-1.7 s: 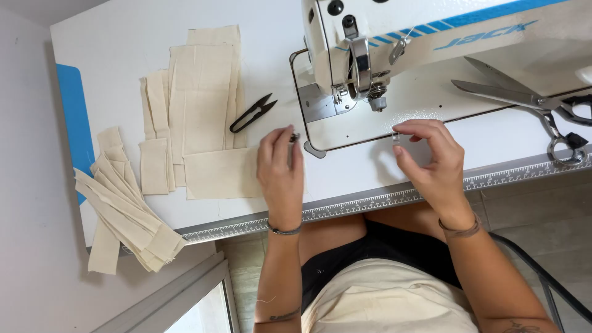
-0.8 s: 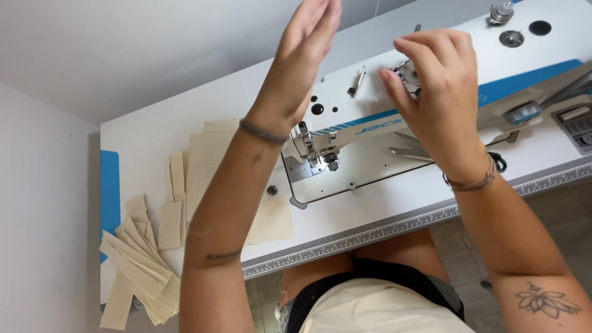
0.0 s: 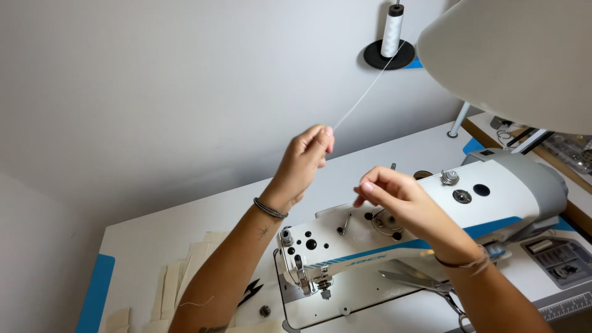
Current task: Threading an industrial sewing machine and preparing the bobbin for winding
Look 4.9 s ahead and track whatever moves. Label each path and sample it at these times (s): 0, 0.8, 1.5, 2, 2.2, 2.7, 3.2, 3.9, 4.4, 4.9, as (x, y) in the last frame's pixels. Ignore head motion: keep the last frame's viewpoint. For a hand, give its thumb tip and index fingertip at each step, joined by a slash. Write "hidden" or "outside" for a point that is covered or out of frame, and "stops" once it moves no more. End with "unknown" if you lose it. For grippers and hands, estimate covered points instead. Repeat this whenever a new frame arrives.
white sewing thread: (361, 98) (425, 243) (422, 296) (406, 239) (369, 191) (373, 188) (431, 237) (427, 239) (364, 231) (373, 246)
left hand: (328, 128)/(329, 150) (326, 148)/(330, 163) (402, 299)/(400, 286) (332, 206)/(330, 208) (332, 167)/(322, 172) (329, 175)/(323, 180) (435, 250)/(445, 219) (401, 240)/(400, 241) (363, 258)/(361, 256) (336, 322)/(334, 317)
right hand: (363, 186)/(357, 196) outside (450, 313)/(446, 306) (467, 262)/(467, 261) (442, 229)/(444, 231) (472, 215)/(471, 221) (435, 245)/(436, 240) (463, 252)/(463, 248) (356, 223)/(348, 210) (465, 167)/(465, 163)

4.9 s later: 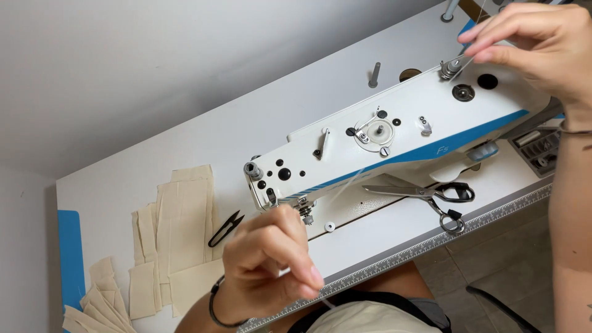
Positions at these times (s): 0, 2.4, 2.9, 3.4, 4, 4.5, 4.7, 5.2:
silver metal bobbin: (329, 227) (329, 227) hidden hidden hidden (371, 231) (373, 234) (379, 226)
white sewing thread: (356, 176) hidden (306, 293) (219, 332) (285, 113) (303, 88) (304, 90) (300, 97)
right hand: (470, 56)/(472, 50) (439, 67)/(425, 64) (308, 245)/(323, 236) (324, 230)/(313, 220) (354, 257)/(356, 246) (368, 245)/(373, 216) (370, 246)/(374, 225) (375, 235)/(383, 228)

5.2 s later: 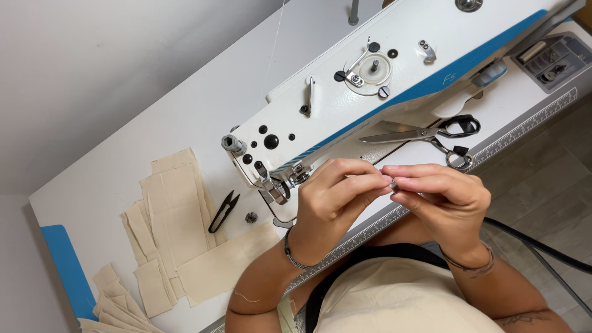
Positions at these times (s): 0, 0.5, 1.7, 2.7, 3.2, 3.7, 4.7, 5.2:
silver metal bobbin: (394, 185) hidden (399, 184) (392, 194) (409, 178) (410, 174) (380, 183) (379, 185)
white sewing thread: (275, 46) (266, 54) (262, 62) (287, 53) (278, 57) (275, 55) (276, 58) (284, 53)
left hand: (385, 187)/(388, 180) (379, 192)/(387, 185) (385, 188)/(386, 174) (386, 185)/(393, 182) (394, 192)/(397, 176) (383, 181)/(385, 179) (379, 190)/(357, 190) (382, 199)/(355, 189)
right hand: (390, 196)/(398, 187) (381, 195)/(392, 176) (406, 189)/(407, 182) (386, 196)/(399, 186) (400, 185)/(419, 171) (402, 185)/(427, 160) (381, 192)/(387, 181) (378, 204)/(383, 189)

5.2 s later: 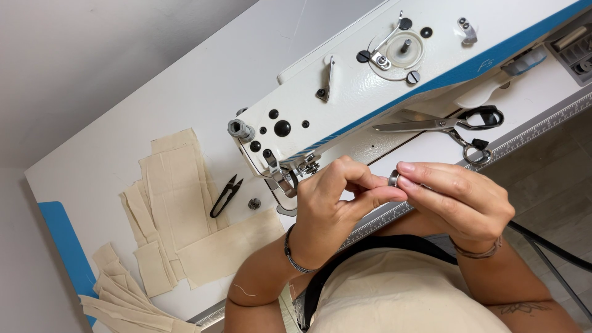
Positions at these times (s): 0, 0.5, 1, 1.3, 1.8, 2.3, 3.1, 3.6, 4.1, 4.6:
silver metal bobbin: (394, 179) (406, 190) (415, 193) (425, 185) (407, 152) (405, 186) (398, 167) (401, 171) (416, 171) (409, 161)
white sewing thread: (299, 23) (270, 41) (266, 45) (266, 46) (274, 46) (292, 38) (293, 35) (301, 37) (398, 171) (404, 171)
left hand: (400, 196)/(371, 183) (400, 197)/(401, 181) (401, 198)/(404, 186) (408, 193)/(406, 180) (394, 186)/(397, 187) (370, 162)/(387, 166) (388, 169)/(389, 175) (389, 183)/(394, 185) (386, 167)/(390, 163) (386, 171)/(394, 177)
right hand: (394, 199)/(401, 184) (404, 199)/(414, 191) (426, 188)/(425, 188) (438, 183)/(432, 179) (414, 151)/(419, 158) (412, 184)/(419, 186) (399, 175)/(409, 173) (402, 178)/(413, 176) (427, 176)/(430, 176) (412, 171)/(425, 167)

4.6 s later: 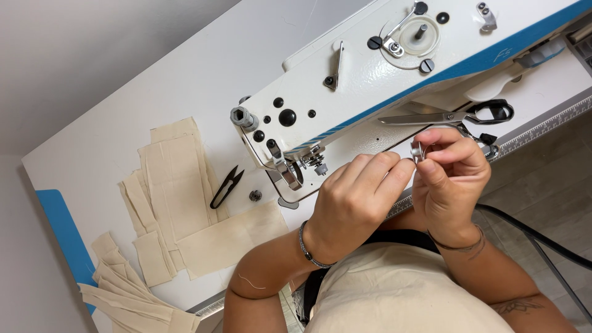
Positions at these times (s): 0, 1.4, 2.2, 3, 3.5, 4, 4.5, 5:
silver metal bobbin: (418, 153) (420, 164) (419, 171) (424, 162) (427, 157) (413, 158) (424, 144) (422, 165)
white sewing thread: (414, 162) (303, 27) (301, 26) (403, 175) (414, 157) (409, 164) (421, 158) (411, 159)
left hand: (396, 161)/(404, 168) (394, 154)/(400, 151) (389, 151)/(403, 151) (396, 158)/(407, 152) (394, 149)/(402, 155) (390, 161)/(401, 159) (403, 163)/(410, 170) (387, 154)/(398, 161)
right hand: (422, 163)/(435, 159) (432, 173)/(438, 166) (428, 180)/(438, 176) (410, 179)/(418, 175) (437, 165)/(444, 161) (420, 169)/(430, 168) (429, 157)/(440, 157) (429, 176)/(440, 174)

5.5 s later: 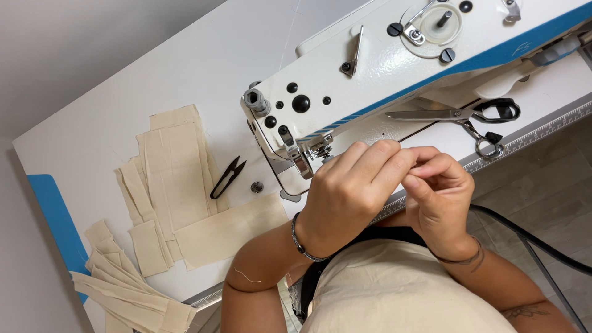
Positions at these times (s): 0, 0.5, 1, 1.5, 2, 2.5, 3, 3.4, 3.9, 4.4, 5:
silver metal bobbin: (428, 154) (426, 148) (427, 152) (428, 155) (430, 160) (432, 165) (410, 179) (454, 160) (421, 179) (423, 156) (451, 164)
white sewing thread: (292, 23) (294, 35) (306, 22) (417, 159) (418, 161) (419, 162) (408, 172) (431, 167) (413, 168) (298, 27) (437, 169)
left hand: (398, 151)/(410, 157) (402, 154)/(405, 163) (389, 154)/(399, 165) (404, 156)/(403, 174) (395, 159)/(406, 168) (398, 158)/(404, 164) (387, 152)/(399, 158) (405, 166)/(402, 176) (385, 153)/(402, 154) (406, 171)/(404, 192) (428, 175)/(419, 175)
right hand: (407, 179)/(417, 177) (433, 160)/(442, 155) (407, 172)/(412, 170) (438, 166)/(444, 158) (417, 173)/(424, 170) (440, 177)/(450, 173) (419, 190)/(428, 185) (464, 172)/(470, 167) (430, 190)/(439, 186) (429, 167)/(440, 165) (458, 172)/(468, 170)

